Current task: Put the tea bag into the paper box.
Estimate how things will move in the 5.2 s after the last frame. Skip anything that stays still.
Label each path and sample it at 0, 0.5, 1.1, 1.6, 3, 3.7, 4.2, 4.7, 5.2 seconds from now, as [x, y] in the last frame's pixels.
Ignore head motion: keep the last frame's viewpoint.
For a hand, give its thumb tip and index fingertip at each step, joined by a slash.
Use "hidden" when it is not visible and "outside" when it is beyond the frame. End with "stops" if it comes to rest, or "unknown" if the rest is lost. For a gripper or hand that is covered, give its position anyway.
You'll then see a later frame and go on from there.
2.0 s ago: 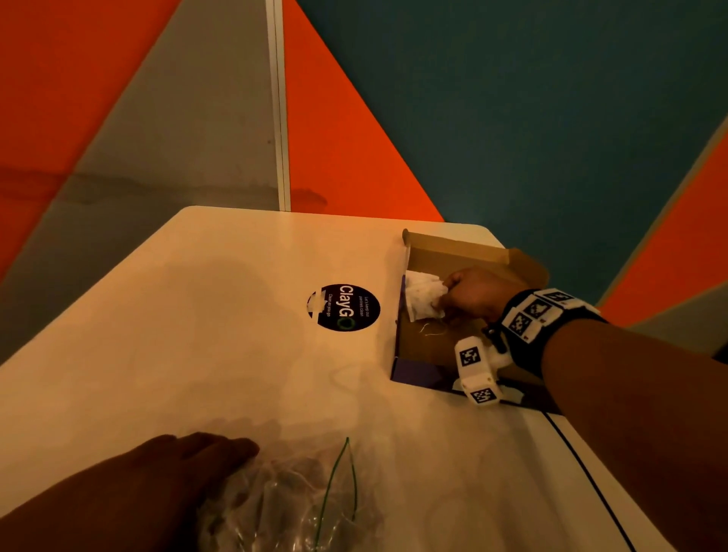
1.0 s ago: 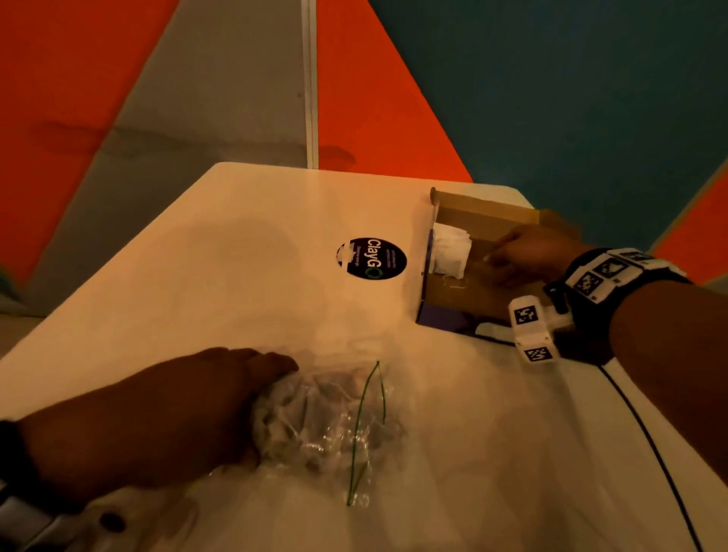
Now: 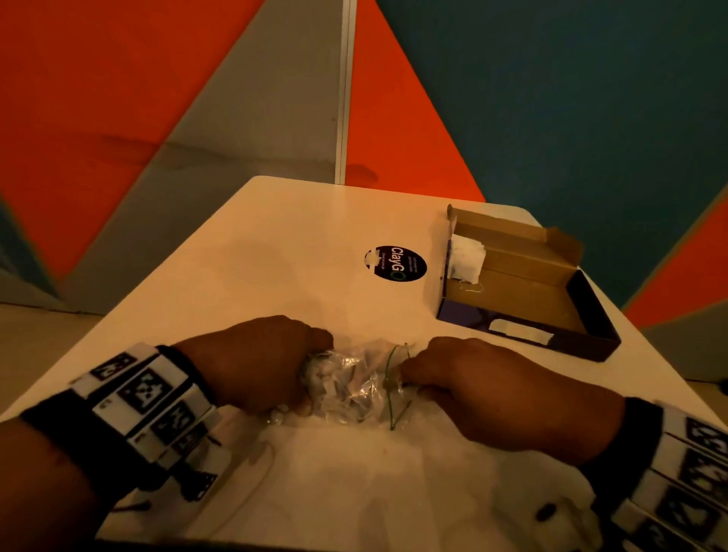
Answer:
pair of white tea bags: hidden hidden hidden hidden [438, 301] [375, 291] [404, 325] [378, 336] [360, 340]
left hand: [306, 410]/[327, 370] [307, 407]/[328, 371] [308, 411]/[328, 370] [308, 409]/[330, 369] [420, 308]/[425, 255] [377, 282]/[379, 282] [404, 316]/[407, 317] [384, 320]/[388, 320] [359, 329]/[367, 322]
right hand: [422, 392]/[377, 375] [389, 405]/[371, 394] [404, 424]/[392, 408] [394, 418]/[388, 405] [460, 299]/[455, 294] [429, 286]/[425, 282] [439, 276]/[432, 277] [420, 327]/[412, 295] [439, 311]/[434, 310]

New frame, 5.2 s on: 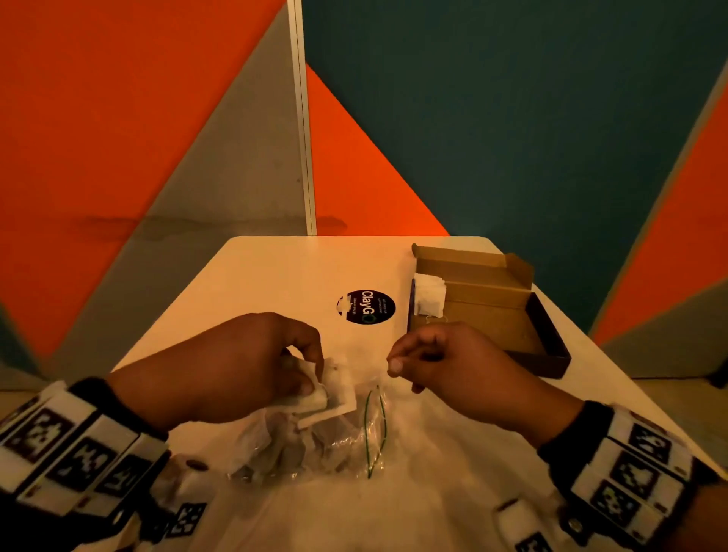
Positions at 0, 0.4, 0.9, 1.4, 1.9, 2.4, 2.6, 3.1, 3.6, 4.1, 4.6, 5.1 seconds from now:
pair of white tea bags: [318, 393] [323, 394] [316, 381] [294, 357] [329, 327] [347, 324] [351, 330] [360, 340] [355, 365] [324, 366] [351, 369] [350, 362]
left hand: [316, 383]/[322, 376] [315, 389]/[320, 386] [308, 378]/[313, 368] [296, 351]/[302, 349] [323, 322]/[316, 313] [342, 322]/[337, 312] [348, 326]/[339, 317] [351, 333]/[355, 329] [366, 354]/[355, 339] [338, 348]/[341, 345] [360, 349]/[360, 346] [353, 344]/[353, 341]
right hand: [387, 357]/[384, 356] [377, 357]/[372, 342] [416, 338]/[412, 320] [399, 353]/[396, 364] [380, 368]/[372, 379] [365, 391]/[355, 386] [404, 301]/[395, 264] [397, 307]/[365, 313] [360, 342]/[356, 346] [391, 328]/[388, 334] [400, 334]/[390, 331] [379, 335]/[377, 341]

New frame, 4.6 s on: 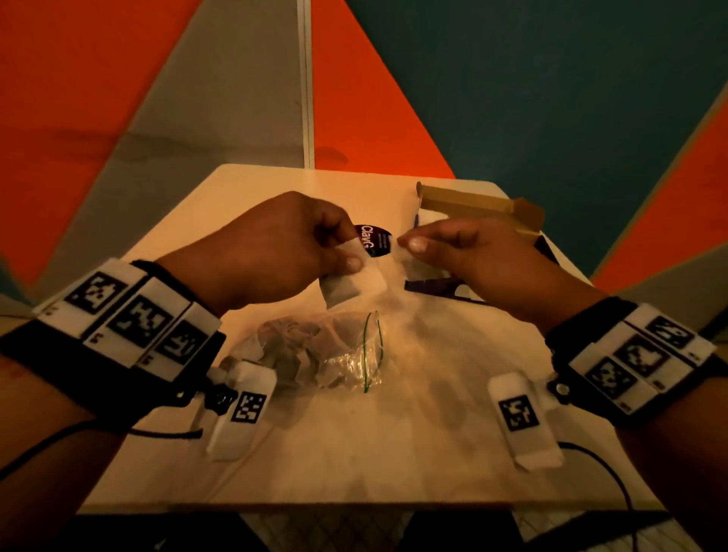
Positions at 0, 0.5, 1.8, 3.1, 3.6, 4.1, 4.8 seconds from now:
clear zip bag of tea bags: [316, 352] [316, 352] [316, 352] [316, 352] [321, 332] [325, 315] [293, 334]
pair of white tea bags: [351, 279] [352, 272] [382, 243] [451, 192] [435, 237] [431, 233] [431, 229]
left hand: [363, 258]/[363, 255] [355, 251]/[355, 248] [370, 229]/[371, 216] unknown
right hand: [409, 241]/[397, 243] [385, 244]/[382, 252] [388, 237]/[389, 192] [455, 200]/[460, 208] [436, 245]/[439, 246] [435, 241]/[445, 246] [344, 368]/[314, 324]

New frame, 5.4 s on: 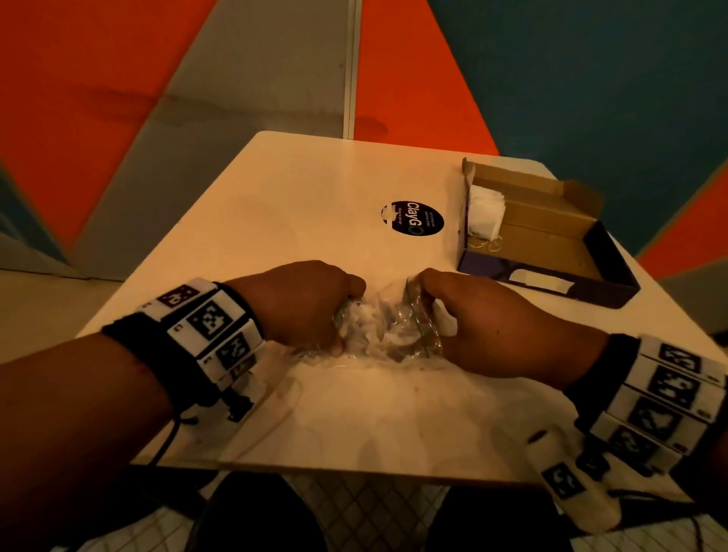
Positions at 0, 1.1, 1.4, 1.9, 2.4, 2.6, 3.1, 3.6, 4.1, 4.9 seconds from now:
clear zip bag of tea bags: [384, 328] [405, 322] [411, 321] [422, 326] [438, 322] [460, 313] stops
pair of white tea bags: hidden hidden hidden [458, 313] [518, 260] [519, 257] [482, 235] [415, 232] [384, 189] [456, 280]
left hand: [342, 352]/[357, 308] [345, 351]/[357, 312] [344, 350]/[358, 314] [345, 353]/[358, 314] [344, 354]/[358, 313] [356, 346]/[370, 265] [479, 248]/[452, 267] [418, 236]/[424, 224] [387, 186]/[399, 174] [448, 273]/[445, 275]
right hand: [415, 339]/[413, 309] [423, 308]/[422, 317] [429, 304]/[431, 326] [452, 308]/[450, 297] [521, 280]/[532, 221] [522, 265]/[523, 226] [476, 253]/[486, 231] [484, 268]/[495, 248] [489, 256]/[477, 253] [484, 249]/[494, 231]

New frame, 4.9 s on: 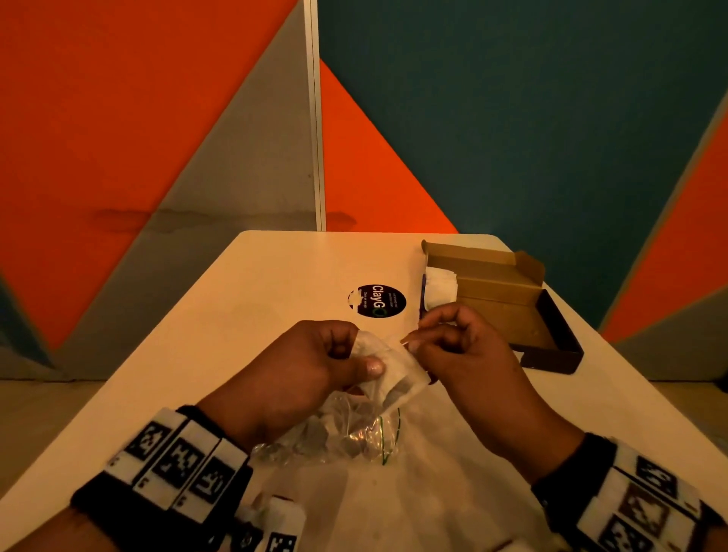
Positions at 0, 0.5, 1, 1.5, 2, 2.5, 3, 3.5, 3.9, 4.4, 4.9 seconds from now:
pair of white tea bags: [389, 371] [374, 370] [375, 368] [382, 369] [378, 369] [382, 371] [373, 377] [397, 343] [402, 340] [386, 349] [390, 352]
left hand: [379, 366]/[380, 366] [374, 360]/[375, 359] [368, 361]/[369, 355] [374, 364]/[381, 355] [372, 371]/[378, 360] [374, 374]/[382, 362] [367, 373]/[374, 362] [372, 365]/[386, 345] [387, 356]/[393, 337] [389, 353]/[381, 345] [387, 327]/[397, 335]
right hand: [412, 340]/[417, 324] [390, 369]/[380, 331] [408, 361]/[387, 349] [404, 349]/[401, 359] [421, 354]/[422, 360] [391, 376]/[393, 384] [432, 372]/[440, 367] [419, 370]/[413, 372] [426, 333]/[400, 327] [383, 340]/[376, 343] [381, 339]/[377, 344]

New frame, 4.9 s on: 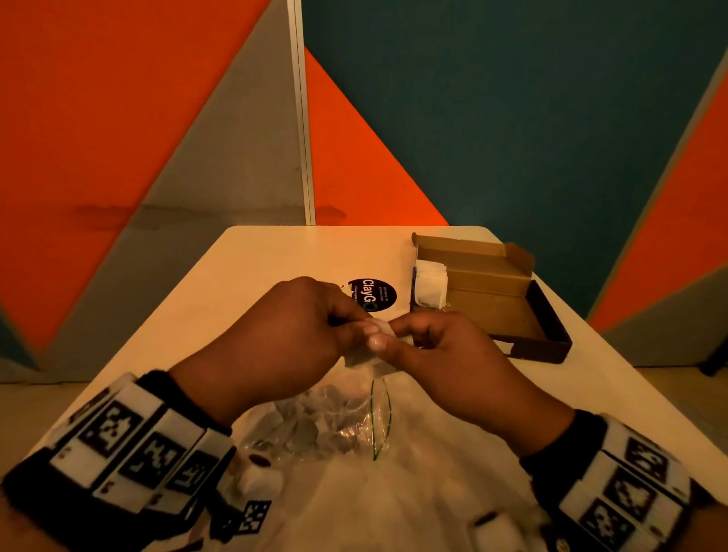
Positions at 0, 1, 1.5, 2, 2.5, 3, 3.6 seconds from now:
clear zip bag of tea bags: [321, 423] [321, 423] [321, 423] [321, 423] [321, 423] [321, 423] [330, 377]
pair of white tea bags: [377, 347] [359, 339] [382, 341] [385, 336] [390, 342] [436, 272] [431, 292]
left hand: [373, 322]/[384, 330] [356, 335]/[337, 322] [371, 347]/[375, 333] [375, 332]/[365, 291] [383, 335]/[376, 291] [311, 448]/[343, 362] [300, 430]/[327, 394]
right hand: [367, 335]/[364, 339] [381, 360]/[370, 366] [401, 333]/[403, 286] [393, 343]/[394, 311] [398, 353]/[394, 329] [440, 279]/[440, 269] [431, 304]/[434, 301]

